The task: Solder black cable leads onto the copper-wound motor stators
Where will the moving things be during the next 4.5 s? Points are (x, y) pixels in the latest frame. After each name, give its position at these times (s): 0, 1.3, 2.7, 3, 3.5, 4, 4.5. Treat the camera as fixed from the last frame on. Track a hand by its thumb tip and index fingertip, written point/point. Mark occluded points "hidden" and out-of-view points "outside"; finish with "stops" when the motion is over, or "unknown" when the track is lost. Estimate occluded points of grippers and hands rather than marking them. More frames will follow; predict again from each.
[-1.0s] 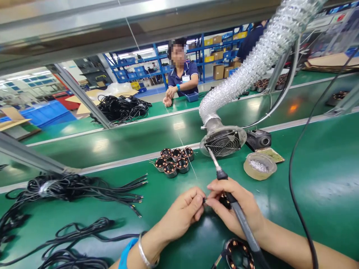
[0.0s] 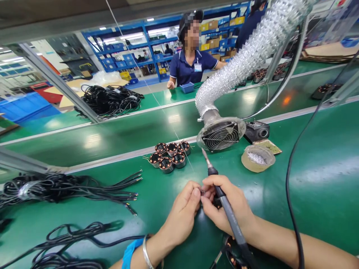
soldering iron: (225, 203) (240, 202) (262, 190) (261, 190) (258, 197) (259, 217) (261, 215)
black power cable: hidden (93, 226) (98, 222) (98, 223) (99, 222) (101, 221) (102, 220)
right hand: (207, 197)/(203, 186) (220, 188)/(209, 182) (237, 190)/(232, 186) (239, 191)/(233, 187) (237, 197)/(228, 192) (237, 212)/(224, 203) (240, 210)/(227, 203)

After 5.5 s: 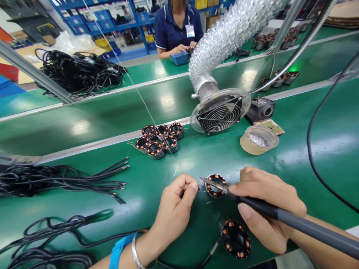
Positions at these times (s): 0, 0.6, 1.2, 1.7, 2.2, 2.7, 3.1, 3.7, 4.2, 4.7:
soldering iron: (274, 212) (271, 207) (269, 212) (268, 214) (273, 214) (273, 212) (236, 197) (235, 202) (235, 207) (229, 203)
black power cable: (67, 226) (64, 227) (51, 234) (55, 232) (58, 230) (57, 231) (51, 234) (53, 234) (55, 232) (59, 232)
left hand: (195, 181)/(195, 193) (195, 181)/(195, 194) (196, 181)/(195, 193) (196, 181)/(196, 193) (196, 182)/(195, 195) (196, 181)/(196, 194) (200, 186)/(199, 200) (201, 184)/(195, 197) (204, 189)/(196, 198) (199, 184)/(194, 198)
right hand: (244, 204)/(230, 196) (241, 196)/(230, 183) (242, 206)/(225, 197) (241, 207)/(224, 198) (245, 206)/(228, 195) (242, 200)/(229, 186) (210, 185)/(201, 185) (209, 190)/(199, 190) (211, 192)/(202, 194) (210, 188)/(198, 187)

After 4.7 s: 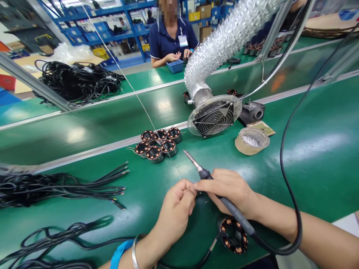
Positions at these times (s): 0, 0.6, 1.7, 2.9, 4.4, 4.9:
soldering iron: (225, 201) (274, 197) (269, 208) (229, 211) (250, 209) (280, 218)
left hand: (198, 185)/(193, 199) (196, 185)/(195, 200) (196, 186)/(195, 202) (200, 191)/(200, 209) unknown
right hand: (208, 187)/(196, 187) (245, 193)/(233, 184) (243, 205)/(229, 199) (211, 197)/(199, 200) (227, 196)/(216, 188) (250, 208)/(240, 202)

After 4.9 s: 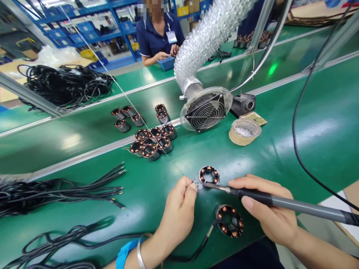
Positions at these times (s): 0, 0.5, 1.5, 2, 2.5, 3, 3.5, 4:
soldering iron: (269, 200) (267, 212) (296, 183) (280, 182) (262, 180) (220, 185) (221, 184) (216, 184)
black power cable: hidden (70, 237) (71, 235) (70, 235) (68, 235) (58, 231) (72, 216) (55, 230)
right hand: (242, 194)/(232, 188) (240, 206)/(226, 198) (265, 170)/(261, 157) (256, 167)/(256, 153) (237, 167)/(234, 162) (207, 180)/(200, 180) (207, 180)/(201, 180) (203, 179)/(192, 174)

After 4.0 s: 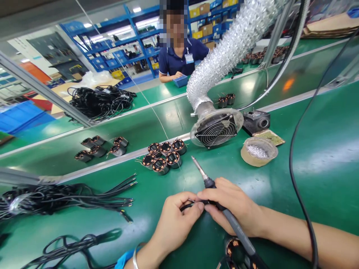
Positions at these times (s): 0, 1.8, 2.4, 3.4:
soldering iron: (225, 211) (198, 175) (168, 106) (309, 170)
copper-wound motor stator: (212, 200) (175, 173) (165, 113) (161, 109)
copper-wound motor stator: (238, 254) (188, 192) (167, 118) (157, 116)
black power cable: (76, 248) outside (124, 118) (109, 118)
black power cable: hidden outside (123, 119) (106, 122)
left hand: (204, 203)/(206, 208) outside (113, 118)/(109, 115) (156, 188)/(165, 183)
right hand: (212, 203)/(201, 197) (190, 174)/(169, 173) (161, 114)/(162, 109) (287, 154)/(272, 143)

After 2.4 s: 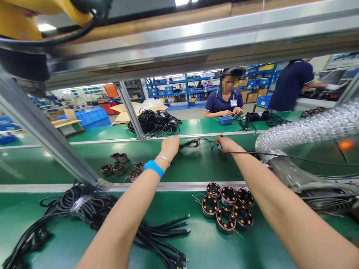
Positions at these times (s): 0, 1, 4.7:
soldering iron: (225, 142) outside hidden
copper-wound motor stator: (222, 149) (240, 151) (240, 151)
copper-wound motor stator: (223, 154) (234, 156) (234, 156)
black power cable: (188, 144) (195, 148) (195, 148)
left hand: (178, 142)/(175, 138) (231, 253)/(233, 246) unknown
right hand: (216, 147)/(217, 143) outside unknown

